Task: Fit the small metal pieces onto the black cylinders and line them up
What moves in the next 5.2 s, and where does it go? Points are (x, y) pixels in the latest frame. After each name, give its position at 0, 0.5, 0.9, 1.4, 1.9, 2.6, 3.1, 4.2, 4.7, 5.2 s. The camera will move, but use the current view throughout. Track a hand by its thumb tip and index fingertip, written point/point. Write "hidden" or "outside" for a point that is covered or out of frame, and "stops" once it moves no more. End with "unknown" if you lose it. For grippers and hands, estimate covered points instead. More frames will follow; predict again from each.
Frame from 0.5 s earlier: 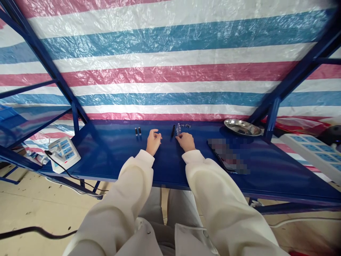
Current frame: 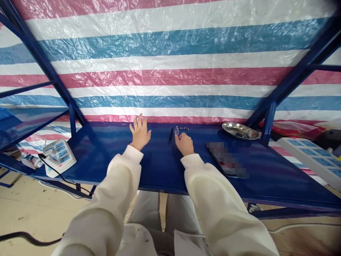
small black cylinder with metal band: (138, 134) (138, 134) (139, 134) (160, 134) (158, 136) (159, 138) (159, 137) (157, 138) stops
small translucent cap: hidden hidden hidden hidden hidden hidden hidden (161, 139) (165, 141) (177, 140)
left hand: (150, 131)/(147, 118) (138, 134)/(139, 130) (139, 133)/(141, 135) (162, 134)/(162, 133) (161, 137)/(162, 136) (159, 133)/(155, 142) (159, 133)/(159, 138) (158, 132)/(156, 138) stops
right hand: (176, 136)/(178, 139) (177, 135)/(178, 139) (177, 136)/(177, 139) (168, 135)/(168, 139) (165, 137)/(167, 143) (164, 137)/(166, 146) (164, 137)/(165, 144) (162, 140)/(161, 140) (166, 145)/(168, 147) (178, 141)/(177, 142)

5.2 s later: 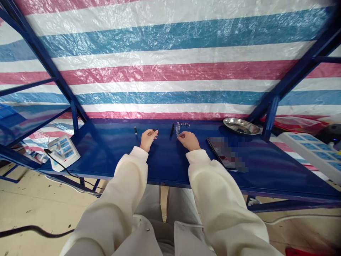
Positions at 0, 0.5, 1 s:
small black cylinder with metal band: (156, 135) (160, 134) (171, 134)
left hand: (159, 130)/(156, 134) (163, 132)/(161, 135) (174, 137)/(171, 138)

